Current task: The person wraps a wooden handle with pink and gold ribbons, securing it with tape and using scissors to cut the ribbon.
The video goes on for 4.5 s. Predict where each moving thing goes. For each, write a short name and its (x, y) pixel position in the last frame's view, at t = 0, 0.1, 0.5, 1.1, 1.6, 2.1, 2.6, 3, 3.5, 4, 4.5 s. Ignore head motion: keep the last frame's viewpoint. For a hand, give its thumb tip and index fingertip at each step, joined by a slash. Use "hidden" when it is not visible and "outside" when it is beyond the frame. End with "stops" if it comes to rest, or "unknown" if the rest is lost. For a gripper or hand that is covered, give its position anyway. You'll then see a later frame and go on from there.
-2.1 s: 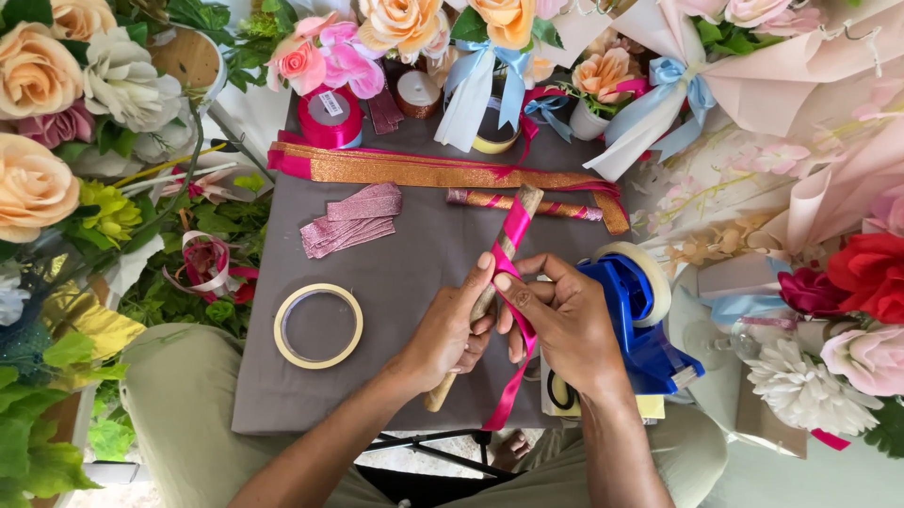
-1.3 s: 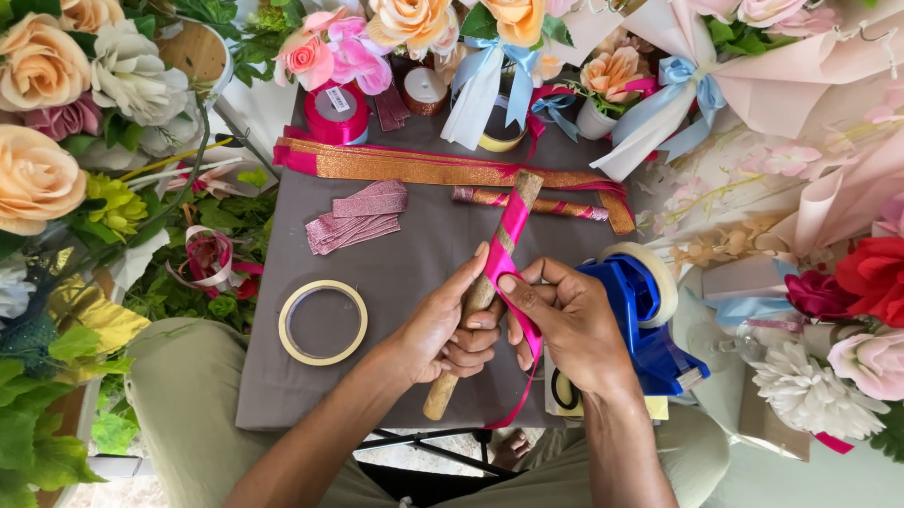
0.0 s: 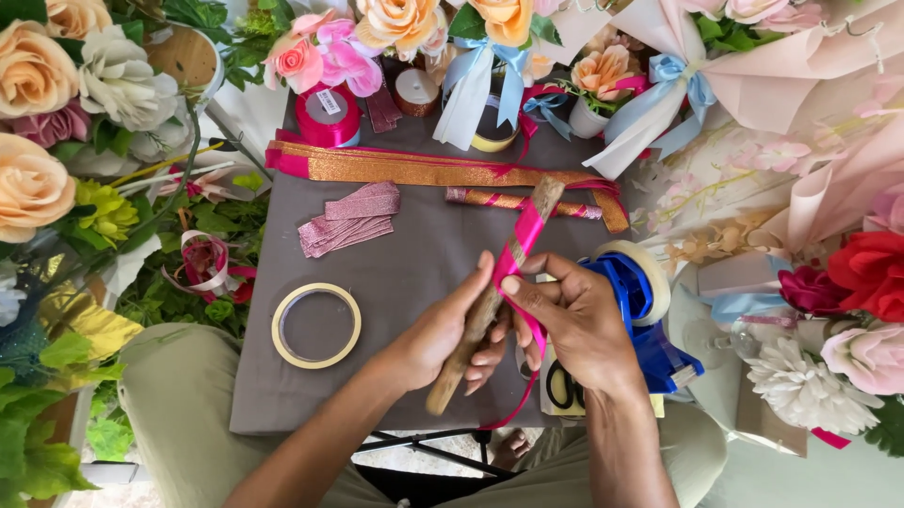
wooden stick handle: (494, 294) (505, 282) (499, 278) (491, 280) (504, 280) (500, 272) (492, 270) (495, 271) (509, 264) (495, 251) (492, 254)
pink satin ribbon strip: (508, 272) (517, 265) (512, 258) (501, 264) (509, 264) (508, 256) (499, 257) (500, 261) (513, 253) (496, 248) (492, 251)
left hand: (477, 250)/(491, 338) (496, 264)/(492, 338) (496, 260)/(478, 335) (478, 240)/(459, 327) (487, 249)/(483, 340) (495, 246)/(482, 331) (477, 238)/(470, 322) (476, 237)/(471, 324) (486, 249)/(485, 332) (476, 246)/(476, 325) (467, 235)/(470, 317)

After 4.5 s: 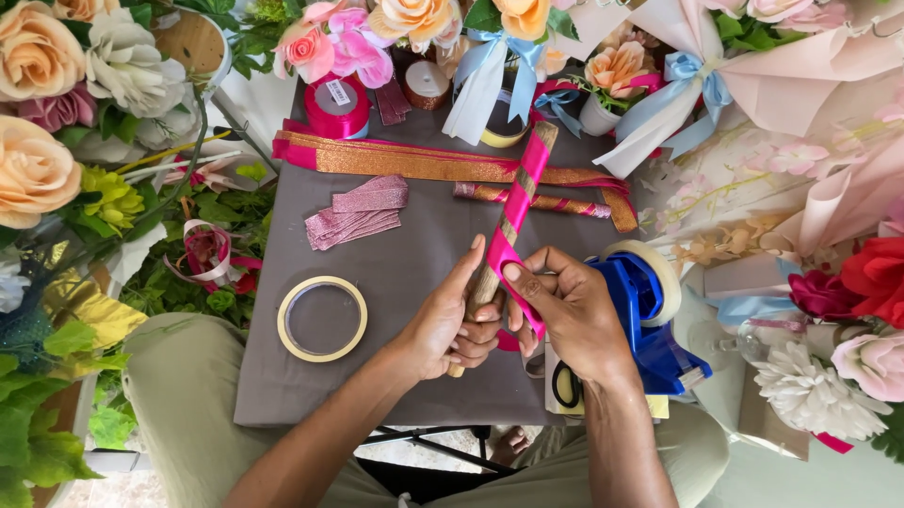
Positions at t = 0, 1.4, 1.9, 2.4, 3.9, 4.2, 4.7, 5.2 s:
wooden stick handle: (501, 250) (501, 231) (514, 238) (531, 233) (527, 231) (528, 224) (504, 207) (515, 205)
pink satin ribbon strip: (501, 247) (501, 235) (516, 234) (534, 227) (530, 225) (530, 220) (504, 207) (514, 210)
left hand: (477, 230)/(478, 312) (481, 236)/(474, 311) (484, 234)/(473, 317) (502, 247)/(497, 325) (490, 235)/(489, 323) (503, 245)/(502, 324) (476, 237)/(480, 307) (467, 232)/(474, 313)
right hand: (512, 270)/(511, 285) (512, 267)/(509, 281) (511, 274)/(507, 278) (516, 266)/(510, 267) (508, 273)/(507, 268) (507, 267)/(510, 266) (503, 272)/(501, 287) (506, 273)/(505, 283)

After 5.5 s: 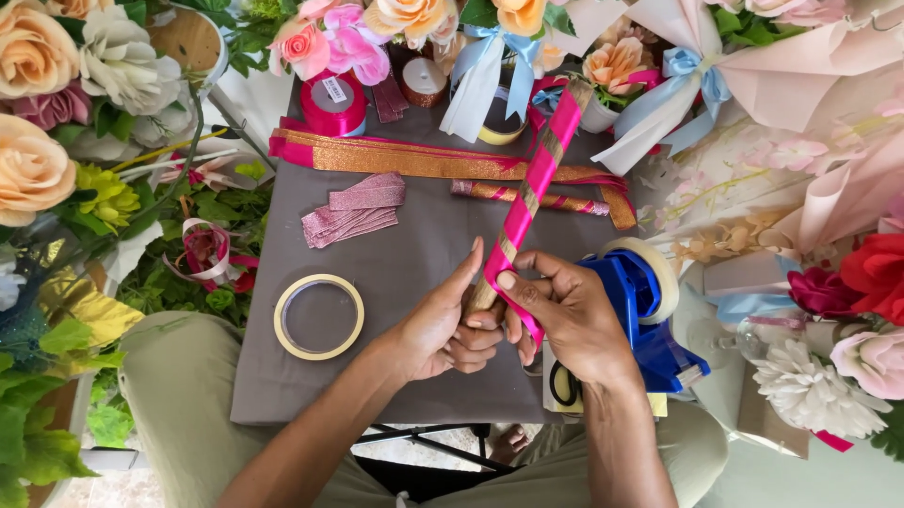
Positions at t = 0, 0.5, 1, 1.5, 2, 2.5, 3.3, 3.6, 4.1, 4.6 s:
wooden stick handle: (527, 205) (537, 201) (518, 196) (508, 189) (529, 195) (536, 191) (514, 182) (525, 189) (507, 202) (421, 180)
pink satin ribbon strip: (523, 213) (533, 209) (515, 203) (504, 200) (523, 207) (537, 188) (517, 175) (527, 184) (507, 198) (418, 174)
left hand: (474, 231)/(472, 319) (499, 246)/(507, 319) (484, 238)/(486, 313) (465, 231)/(468, 304) (480, 240)/(465, 316) (498, 242)/(499, 319) (467, 229)/(465, 309) (472, 234)/(457, 310) (499, 289)/(493, 273) (459, 239)/(467, 232)
right hand: (502, 276)/(497, 273) (511, 262)/(508, 262) (504, 267)/(500, 270) (502, 267)/(502, 283) (505, 278)/(497, 277) (506, 270)/(506, 274) (500, 274)/(498, 286) (496, 280)/(487, 273) (503, 298)/(494, 294) (521, 271)/(510, 253)

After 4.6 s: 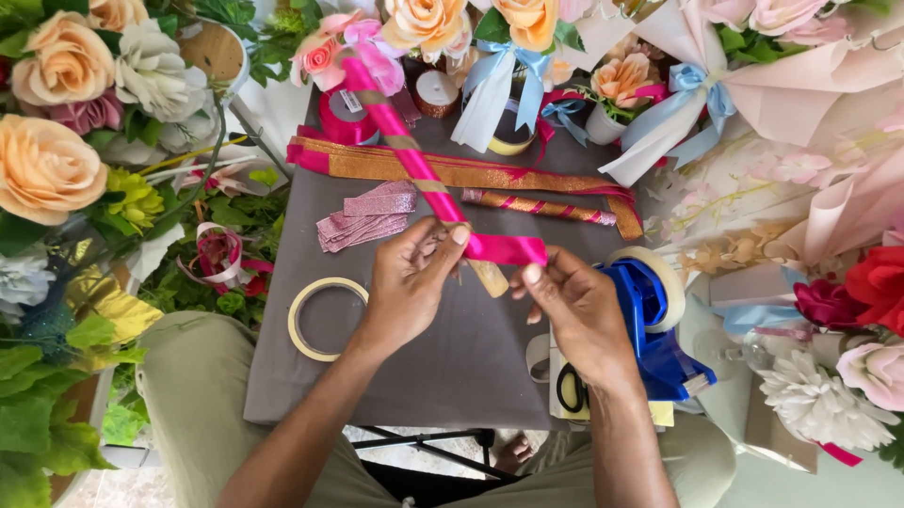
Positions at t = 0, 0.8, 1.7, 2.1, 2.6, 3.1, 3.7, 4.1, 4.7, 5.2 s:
wooden stick handle: (427, 181) (437, 199) (417, 235) (418, 240) (413, 239) (416, 241) (409, 239) (402, 242) (407, 240) (397, 248)
pink satin ribbon strip: (424, 175) (437, 199) (421, 236) (418, 240) (416, 241) (417, 241) (413, 242) (409, 245) (413, 243) (407, 251)
left hand: (463, 239)/(472, 232) (492, 264)/(499, 237) (488, 248)/(492, 256) (485, 245)/(489, 264) (488, 246)/(484, 261) (487, 244)/(488, 265) (486, 247)/(480, 263) (486, 253)/(484, 260) (490, 250)/(485, 267) (488, 259)/(487, 265)
right hand: (525, 270)/(514, 253) (515, 251)/(511, 264) (516, 264)/(518, 261) (505, 268)/(508, 270) (519, 260)/(519, 264) (513, 264)/(512, 267) (522, 258)/(518, 263) (519, 259)/(517, 264) stops

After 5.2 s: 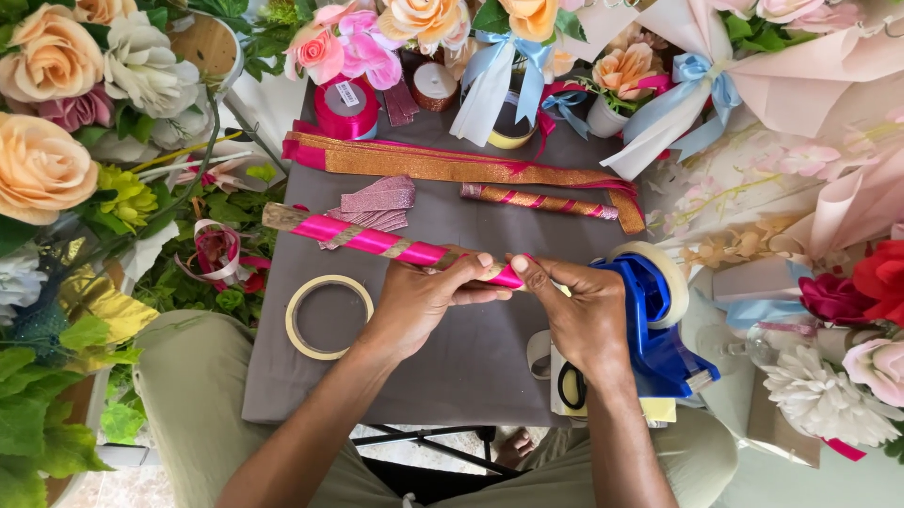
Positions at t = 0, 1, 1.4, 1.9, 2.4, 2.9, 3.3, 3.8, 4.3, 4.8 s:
wooden stick handle: (397, 248) (394, 257) (395, 262) (392, 258) (389, 262) (395, 265) (388, 265) (382, 266) (387, 262) (394, 258)
pink satin ribbon strip: (407, 251) (402, 258) (402, 263) (392, 258) (386, 261) (395, 265) (383, 265) (377, 264) (383, 262) (390, 257)
left hand: (490, 260)/(489, 265) (507, 287)/(495, 261) (506, 300)/(496, 268) (502, 304)/(493, 270) (502, 305)/(496, 270) (516, 292)/(507, 267) (512, 305)/(503, 270) (505, 306)/(501, 273) (509, 293)/(504, 271) (501, 283)/(506, 270)
right hand: (519, 264)/(515, 266) (522, 274)/(520, 265) (529, 268)/(527, 260) (532, 284)/(530, 277) (525, 281)/(527, 282) (517, 279)/(520, 278) (515, 286)/(521, 281) (519, 295)/(519, 282) (514, 301)/(520, 283) (567, 390)/(574, 371)

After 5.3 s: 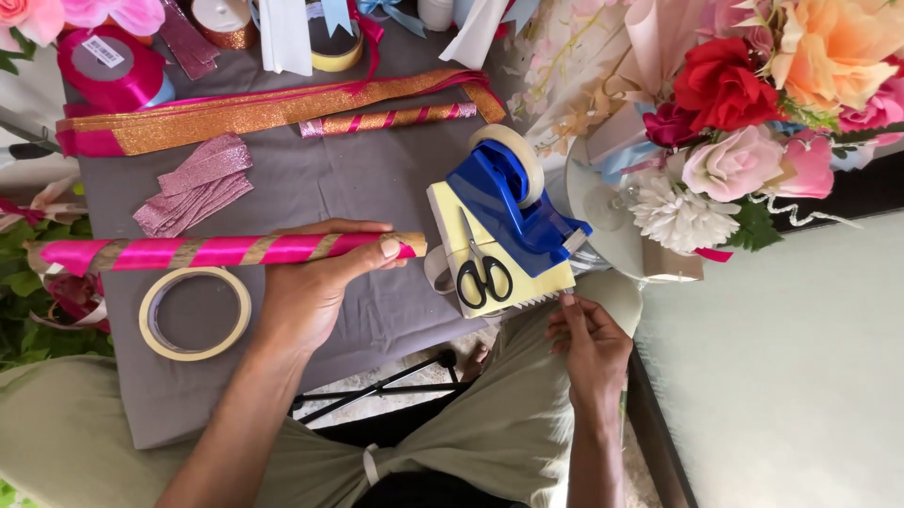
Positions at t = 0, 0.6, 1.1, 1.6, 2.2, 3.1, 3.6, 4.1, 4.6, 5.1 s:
wooden stick handle: (233, 251) (239, 251) (239, 251) (209, 245) (215, 244) (198, 263) (190, 261) (195, 254) (189, 250) (179, 254)
pink satin ribbon strip: (229, 251) (239, 251) (235, 251) (206, 245) (212, 245) (198, 263) (190, 261) (193, 254) (185, 251) (174, 253)
small piece of clear tape: (562, 292) (563, 293) (454, 257) (373, 235) (376, 235) (372, 246) (366, 251) (363, 248) (358, 254) (352, 261)
left hand: (406, 251)/(392, 228) (412, 253)/(399, 229) (390, 254)/(391, 233) (357, 246)/(361, 227) (363, 245)/(365, 229) (362, 263)/(358, 237) (361, 270)/(350, 240) (359, 266)/(351, 236) (353, 274)/(343, 242) (342, 283)/(332, 248)
right hand: (571, 299)/(563, 302) (571, 295)/(566, 298) (468, 277)/(474, 273) (389, 238)/(386, 236) (388, 240)/(389, 237) (380, 241)/(382, 238) (378, 240)/(385, 246) (373, 250)/(378, 245) (371, 246)/(373, 250) (369, 240)/(370, 253)

